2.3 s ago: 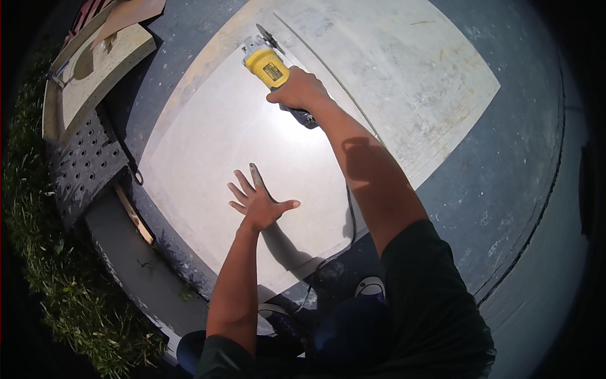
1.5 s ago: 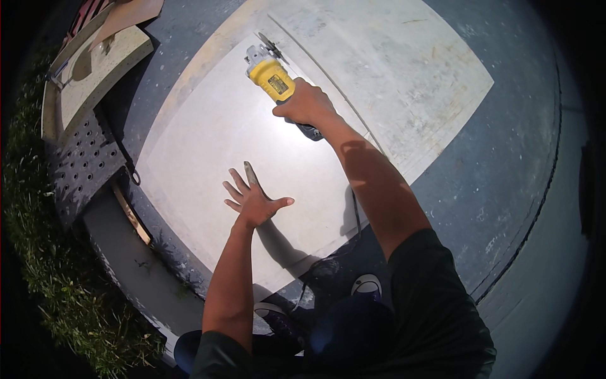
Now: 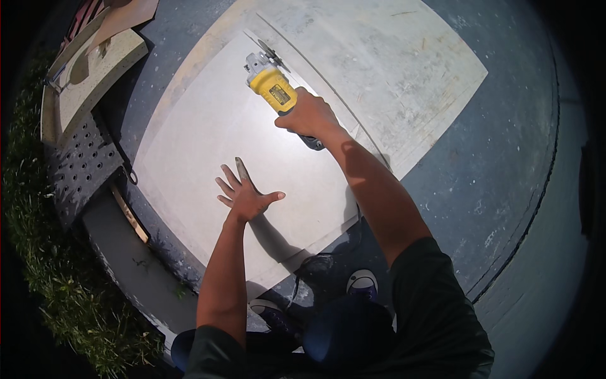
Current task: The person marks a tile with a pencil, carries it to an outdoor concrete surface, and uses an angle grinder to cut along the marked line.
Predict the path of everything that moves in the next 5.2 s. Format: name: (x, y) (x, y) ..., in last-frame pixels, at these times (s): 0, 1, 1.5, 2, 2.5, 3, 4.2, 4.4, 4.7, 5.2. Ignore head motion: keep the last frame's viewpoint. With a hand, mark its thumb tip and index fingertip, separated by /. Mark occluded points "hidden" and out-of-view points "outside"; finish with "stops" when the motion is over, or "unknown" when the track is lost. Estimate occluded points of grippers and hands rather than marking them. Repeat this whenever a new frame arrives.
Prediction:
yellow angle grinder: (280, 96) (289, 106) (295, 111) (300, 118) (304, 121) (306, 123) (296, 111) (282, 97) (271, 86) (276, 91)
right hand: (285, 124)/(299, 105) (295, 136)/(309, 117) (301, 141)/(314, 121) (306, 148)/(319, 128) (309, 152)/(322, 131) (310, 153)/(324, 132) (301, 140)/(314, 121) (285, 124)/(299, 106) (272, 112)/(288, 93) (277, 117)/(292, 99)

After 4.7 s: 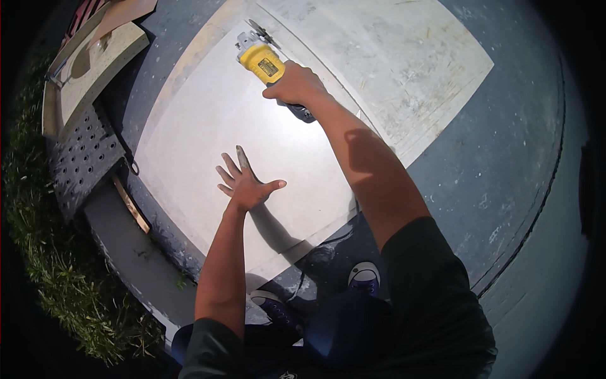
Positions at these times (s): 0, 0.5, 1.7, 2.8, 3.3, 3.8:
yellow angle grinder: (271, 71) (276, 75) (289, 92) (307, 107) (314, 115) (319, 122)
right hand: (271, 96)/(288, 78) (276, 102)/(292, 84) (294, 120)/(308, 101) (312, 139)/(325, 119) (320, 147)/(333, 126) (325, 155)/(337, 131)

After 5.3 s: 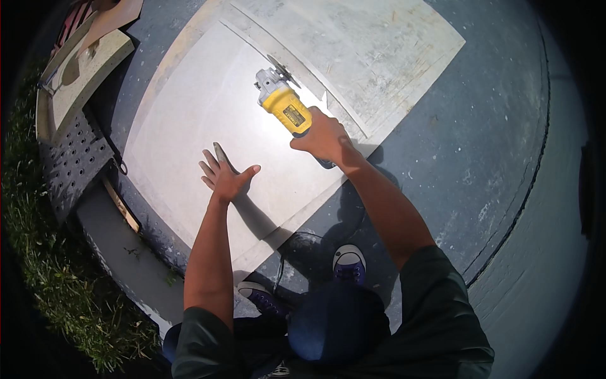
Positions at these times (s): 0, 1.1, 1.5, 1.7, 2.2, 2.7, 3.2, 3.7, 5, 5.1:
yellow angle grinder: (292, 113) (305, 125) (309, 131) (312, 133) (316, 139) (319, 143) (322, 147) (326, 152) (337, 165) (339, 167)
right hand: (298, 143)/(311, 122) (311, 155)/(323, 131) (316, 161)/(328, 136) (317, 164)/(329, 139) (323, 169)/(334, 147) (326, 173)/(337, 149) (329, 179)/(341, 156) (333, 184)/(346, 158) (343, 199)/(356, 169) (344, 200)/(356, 169)

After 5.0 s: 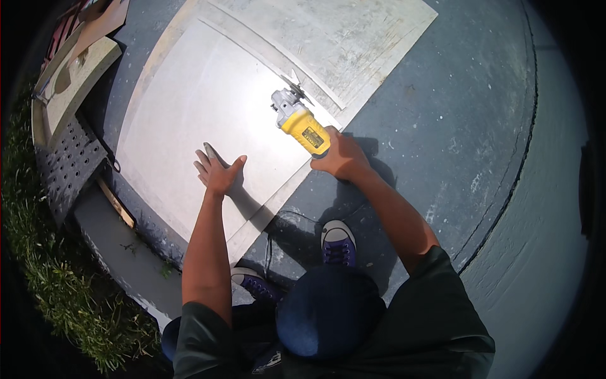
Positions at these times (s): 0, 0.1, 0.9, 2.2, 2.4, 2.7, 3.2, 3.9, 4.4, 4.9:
yellow angle grinder: (307, 131) (308, 132) (315, 139) (328, 152) (329, 153) (332, 157) (336, 160) (342, 167) (345, 169) (347, 172)
right hand: (315, 163)/(327, 134) (316, 163)/(328, 134) (325, 170)/(335, 143) (336, 183)/(349, 152) (337, 184)/(350, 154) (340, 187)/(353, 156) (344, 191)/(356, 160) (350, 199)/(363, 165) (353, 202)/(365, 169) (355, 204)/(366, 170)

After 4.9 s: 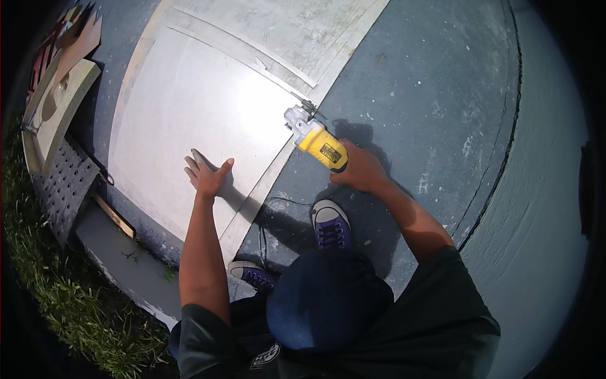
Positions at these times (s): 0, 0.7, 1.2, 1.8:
yellow angle grinder: (322, 146) (304, 132) (257, 100) (217, 76)
right hand: (334, 177)/(342, 141) (317, 162)/(326, 130) (267, 126)/(278, 104) (223, 98)/(237, 80)

